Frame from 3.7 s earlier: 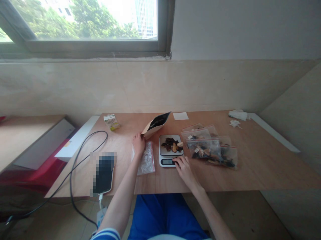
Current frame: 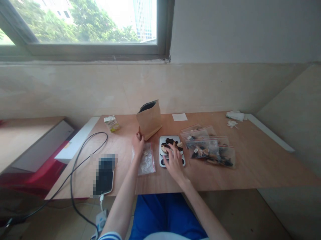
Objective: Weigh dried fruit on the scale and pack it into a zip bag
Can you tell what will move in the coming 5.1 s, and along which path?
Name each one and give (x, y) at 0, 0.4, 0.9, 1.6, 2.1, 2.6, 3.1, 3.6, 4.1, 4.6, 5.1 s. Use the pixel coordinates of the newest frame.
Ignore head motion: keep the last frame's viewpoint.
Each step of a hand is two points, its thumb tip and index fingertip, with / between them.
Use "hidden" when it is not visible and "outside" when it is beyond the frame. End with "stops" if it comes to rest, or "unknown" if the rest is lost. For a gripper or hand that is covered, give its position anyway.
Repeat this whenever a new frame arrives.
clear zip bag with red seal: (146, 160) (146, 160) (146, 160) (146, 160) (143, 159) (155, 152) (148, 147) (154, 143) (155, 146) (156, 145) (150, 147)
pale dried fruit pieces: (180, 145) (180, 145) (180, 145) (180, 145) (180, 145) (180, 145) (180, 145) (179, 146) (178, 145) (163, 141) hidden
left hand: (143, 135)/(141, 133) (133, 133)/(136, 130) (156, 153)/(161, 152) (153, 158)/(154, 153) (150, 162)/(151, 160) (150, 160)/(148, 152) (141, 148)/(140, 143) (147, 145)/(149, 141) (146, 147)/(148, 146) (149, 147)/(151, 147) (144, 151)/(146, 148)
right hand: (163, 156)/(162, 149) (146, 169)/(145, 163) (169, 163)/(165, 159) (174, 155)/(170, 151) (160, 181)/(153, 182) (154, 158)/(159, 153) (176, 144)/(177, 140) (177, 149)/(176, 142) (181, 146)/(178, 145) (164, 139)/(160, 139) (168, 144)/(169, 134)

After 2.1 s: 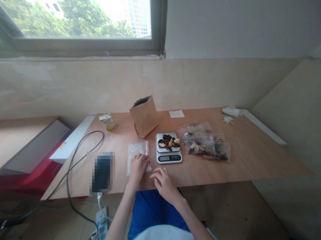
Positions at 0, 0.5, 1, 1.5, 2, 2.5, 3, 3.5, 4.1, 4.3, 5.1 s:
clear zip bag with red seal: (139, 157) (149, 148) (140, 143) (147, 140) (148, 143) (150, 141) (144, 144) (144, 144) (147, 144) (147, 143) (143, 147)
pale dried fruit pieces: (175, 142) (175, 142) (175, 142) (175, 143) (174, 142) (159, 138) hidden hidden hidden hidden hidden
dark dried fruit slices: (167, 138) (167, 138) (167, 138) (167, 138) (167, 138) (167, 138) (167, 138) (168, 141) (169, 136) (167, 132) (148, 148)
left hand: (148, 159)/(149, 158) (147, 158)/(145, 150) (137, 146)/(137, 141) (144, 143)/(145, 139) (143, 144)/(145, 143) (146, 144)/(148, 144) (140, 148)/(142, 146) (140, 149)/(142, 147) (142, 148)/(144, 146) (144, 148)/(145, 145) (139, 152)/(140, 150)
right hand: (157, 178)/(150, 179) (151, 156)/(156, 150) (173, 141)/(174, 137) (174, 146)/(173, 139) (178, 142)/(174, 142) (161, 136)/(157, 136) (165, 141)/(166, 131) (168, 144)/(167, 138) (172, 137)/(169, 136) (166, 135)/(165, 135) (162, 135)/(157, 132)

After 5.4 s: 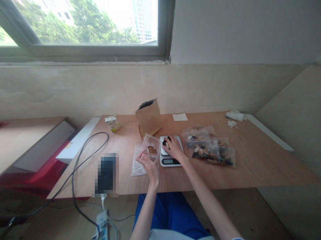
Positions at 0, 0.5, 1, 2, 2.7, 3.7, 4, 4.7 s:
clear zip bag with red seal: (151, 148) (150, 148) (154, 148) (155, 152) (166, 153) (172, 153) (173, 154) (175, 154)
dark and tan dried fruit pieces: (166, 143) (168, 139) (166, 130) (153, 147) hidden hidden hidden hidden
left hand: (142, 154)/(143, 152) (142, 154)/(143, 152) (146, 153)/(147, 151) (143, 154)/(144, 152) (151, 145)/(153, 145) (155, 145)/(157, 147) (157, 145)/(158, 148) (159, 145)/(160, 148)
right hand: (163, 146)/(164, 139) (166, 142)/(168, 137) (163, 132)/(163, 132) (162, 136)/(159, 134) (176, 143)/(170, 140) (192, 142)/(185, 145) stops

